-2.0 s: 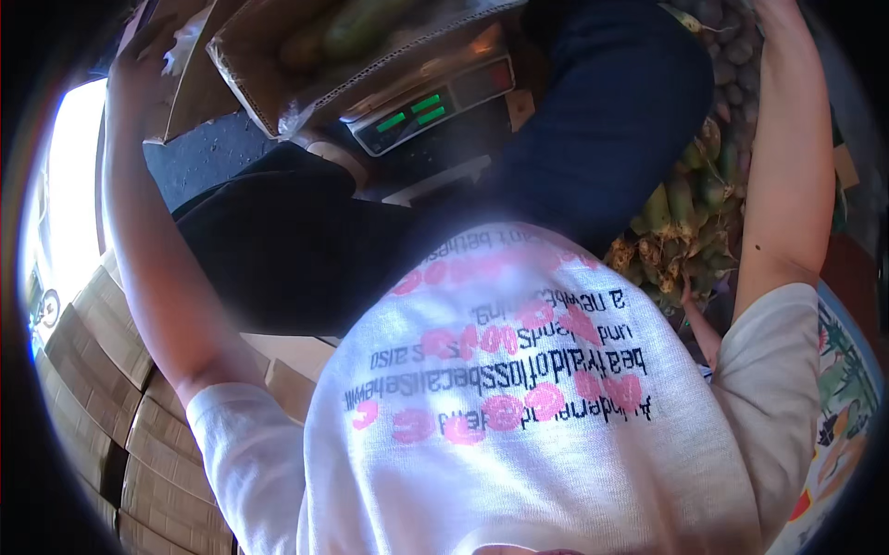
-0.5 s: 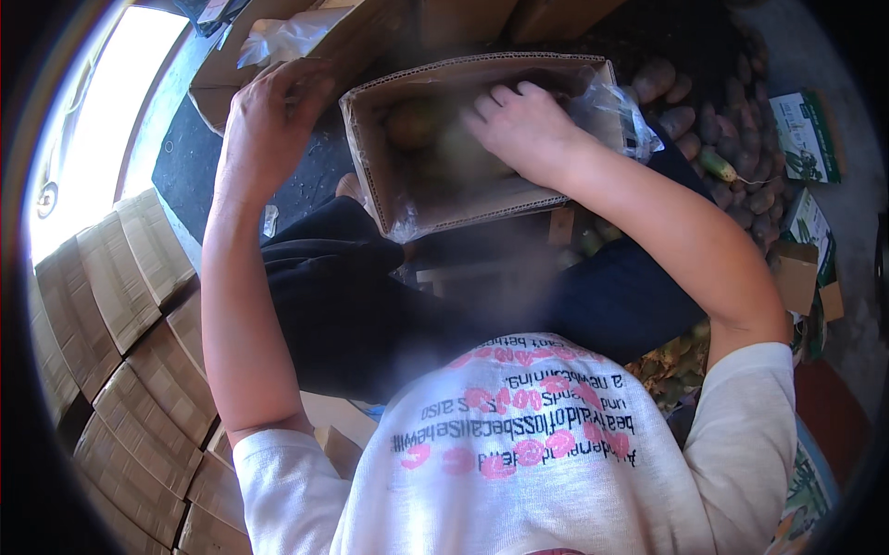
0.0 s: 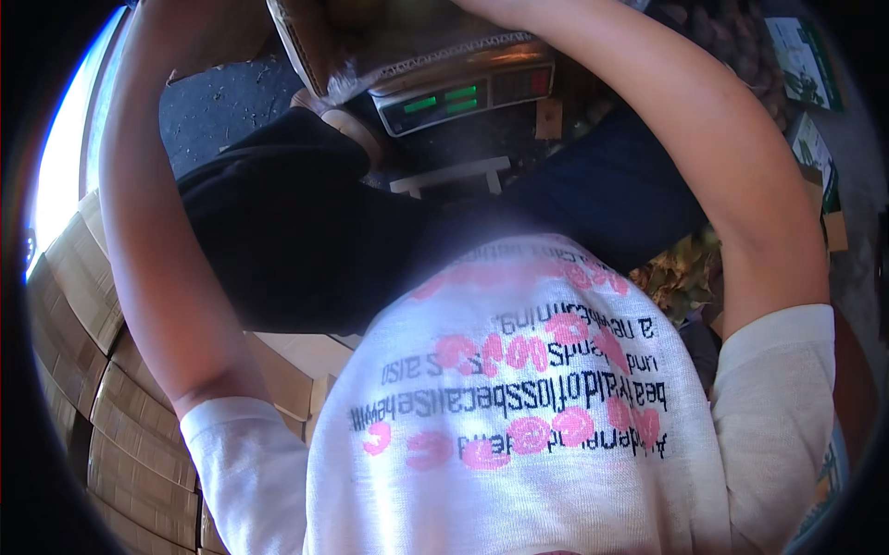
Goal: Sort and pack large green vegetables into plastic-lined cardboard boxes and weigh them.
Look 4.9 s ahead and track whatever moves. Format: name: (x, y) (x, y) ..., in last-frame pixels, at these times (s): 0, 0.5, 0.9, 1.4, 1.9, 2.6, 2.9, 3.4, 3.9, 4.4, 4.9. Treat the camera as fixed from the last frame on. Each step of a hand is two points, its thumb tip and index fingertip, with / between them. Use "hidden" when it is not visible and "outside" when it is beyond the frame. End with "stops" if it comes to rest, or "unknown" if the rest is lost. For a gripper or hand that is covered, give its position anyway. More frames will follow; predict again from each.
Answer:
clear plastic bag of green radishes: (410, 28) (410, 28) (426, 3) outside outside outside outside outside outside outside (432, 2)
left hand: outside (222, 3)/outside (239, 13)/(260, 12) (179, 9)/outside (327, 15)/outside outside outside outside outside outside outside

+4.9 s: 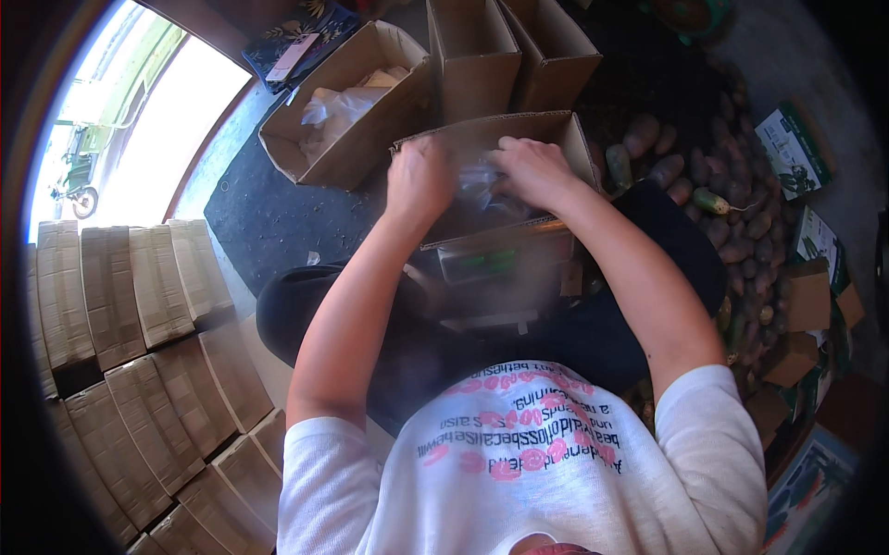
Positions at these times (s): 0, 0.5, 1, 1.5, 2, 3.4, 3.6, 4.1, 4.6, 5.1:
open brown cardboard box: (495, 178) (491, 182) (491, 186) (490, 180) (496, 181) (489, 172) (462, 174) (183, 358) (279, 430) (312, 449)
clear plastic bag of green radishes: (489, 186) (496, 196) (491, 199) (486, 190) (502, 185) (487, 180) (456, 184) (161, 412) (286, 430) (307, 456)
left hand: (451, 159)/(444, 149) (428, 139)/(431, 130) (428, 137)/(431, 133) (423, 136)/(425, 126) (453, 134)/(460, 123) (416, 196)/(387, 196) (370, 195)/(355, 190) (176, 369)/(188, 372) (264, 465)/(259, 465) (275, 469)/(269, 470)
right hand: (504, 171)/(501, 151) (492, 181)/(488, 181) (493, 187)/(486, 179) (504, 183)/(501, 171) (532, 229)/(525, 212) (576, 175)/(593, 162) (565, 161)/(574, 151) (196, 205)/(207, 172) (302, 414)/(303, 405) (441, 70)/(448, 47)

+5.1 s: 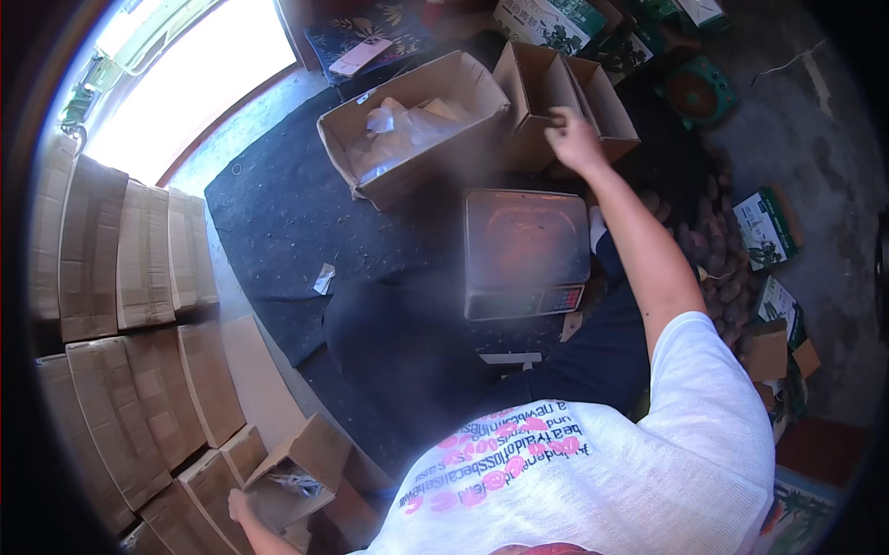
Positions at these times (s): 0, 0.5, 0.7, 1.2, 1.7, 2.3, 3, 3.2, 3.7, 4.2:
open brown cardboard box: (299, 479) (261, 462) stops
clear plastic bag of green radishes: (292, 486) (315, 443) hidden hidden hidden hidden hidden hidden hidden hidden
empty brown cardboard box: (604, 114) (589, 110) (626, 115) (564, 194) (537, 237) stops
empty clear plastic bag: hidden hidden (410, 143) (410, 143) (399, 134) (390, 125) (458, 68) (510, 36) (499, 82) (354, 152)
left hand: (253, 498)/(244, 498) (291, 238)/(291, 226) (365, 166)/(366, 155) (366, 163)/(365, 164) (384, 124)/(378, 128) (382, 74)/(382, 76) (411, 140)/(418, 120) (394, 153)/(389, 146) (412, 54)/(413, 50) (336, 106)/(324, 91)
right hand: (541, 132)/(547, 113) (584, 125)/(590, 120) (644, 126)/(647, 124) (656, 236)/(647, 222) (597, 261)/(584, 244) (395, 107)/(396, 102) outside outside (612, 42)/(612, 28) (410, 104)/(402, 75)

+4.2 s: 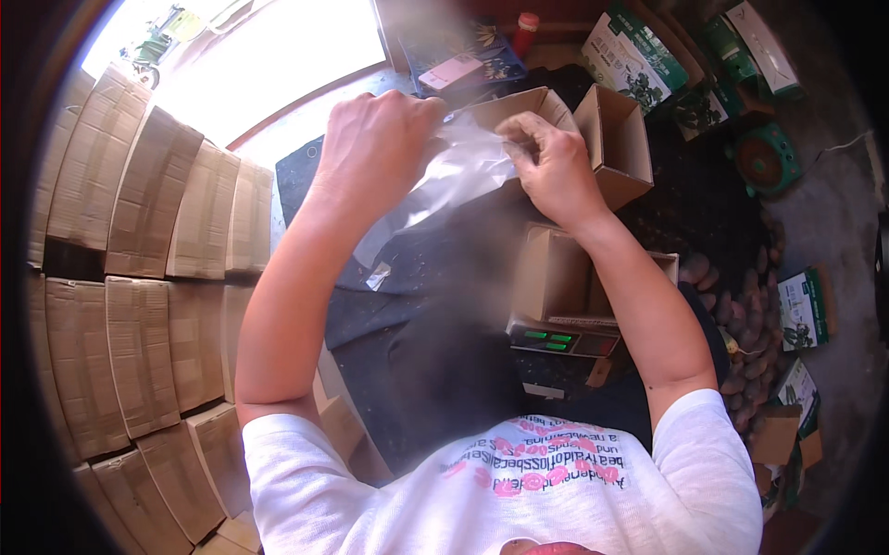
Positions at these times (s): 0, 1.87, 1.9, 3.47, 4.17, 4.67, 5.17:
empty clear plastic bag: (444, 180) (500, 191) (499, 194) (619, 239) (620, 279) (610, 280) (591, 263)
left hand: (437, 141)/(428, 123) (482, 198)/(484, 177) (492, 212)/(487, 186) (592, 282)/(598, 272) (580, 293)/(577, 287) (557, 233)/(553, 236) (528, 218)/(529, 216)
right hand: (504, 151)/(501, 120) (550, 209)/(560, 214) (553, 208)/(562, 210) (637, 295)/(626, 291) (653, 277)/(640, 268) (687, 265)/(684, 265) (671, 247)/(666, 244)

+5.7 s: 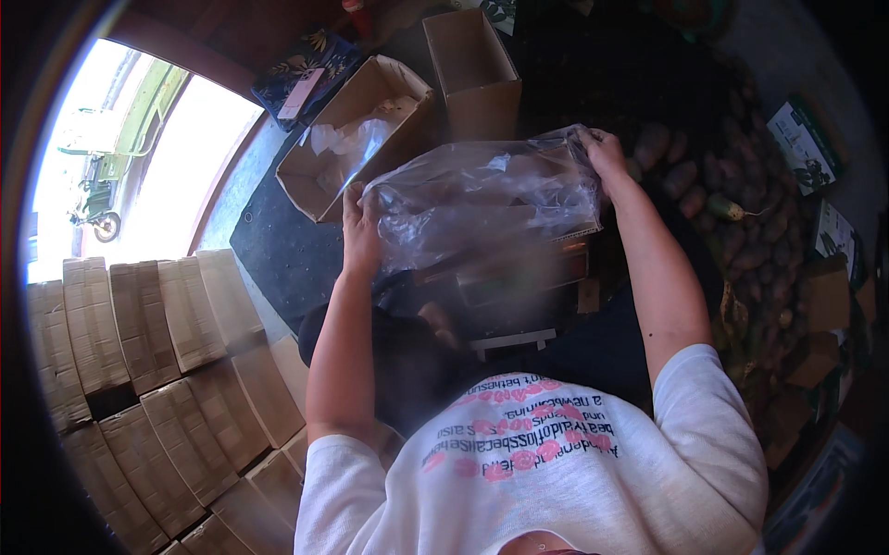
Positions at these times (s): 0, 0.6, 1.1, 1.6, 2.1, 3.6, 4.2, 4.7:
empty brown cardboard box: (490, 215) (490, 215) (490, 215) (490, 215) (490, 215) (482, 237) stops
empty clear plastic bag: (483, 198) (485, 199) (506, 205) (504, 222) (494, 220) (497, 237) (501, 259) (511, 264)
left hand: (373, 191)/(374, 187) (377, 206)/(366, 190) (390, 230)/(373, 217) (435, 305)/(443, 294) (428, 317)/(436, 307) (455, 200)/(473, 181) (453, 201)/(461, 190) (457, 198)/(465, 190)
right hand: (579, 129)/(574, 134) (572, 152)/(563, 157) (626, 160)/(621, 151) (616, 232)/(615, 224) (602, 241)/(600, 236) (488, 250)/(472, 242) (467, 246)/(458, 232) (503, 234)/(501, 223)

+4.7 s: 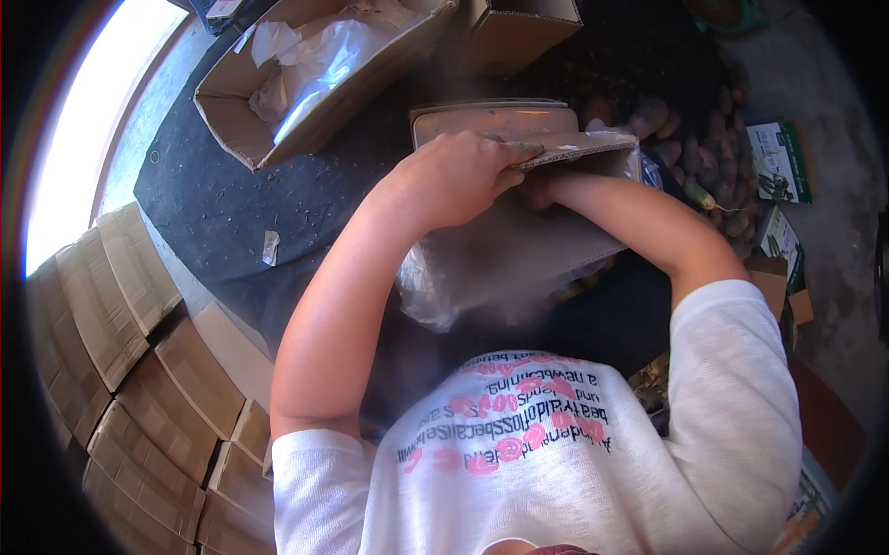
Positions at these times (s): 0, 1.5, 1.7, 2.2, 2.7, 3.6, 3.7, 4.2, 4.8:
empty brown cardboard box: (517, 226) (540, 210) stops
empty clear plastic bag: (514, 236) (551, 200) stops
large green radish with long root: hidden (653, 341) (656, 343) (702, 363) (702, 357) (712, 353) stops
left hand: (515, 175)/(516, 160) (495, 156)/(488, 124) (598, 183)/(621, 136) (737, 326)/(729, 323) (736, 322)/(732, 334) (722, 358)/(738, 333) (726, 356)/(739, 331) (732, 346)/(734, 324) (726, 304)/(722, 304)
right hand: (512, 201)/(504, 185) (650, 363)/(668, 343) (652, 365)/(666, 343) (711, 386)/(696, 354) (680, 383)/(713, 354) (684, 369)/(720, 352) (686, 371)/(720, 352) (696, 378)/(714, 344) (728, 356)/(710, 347)

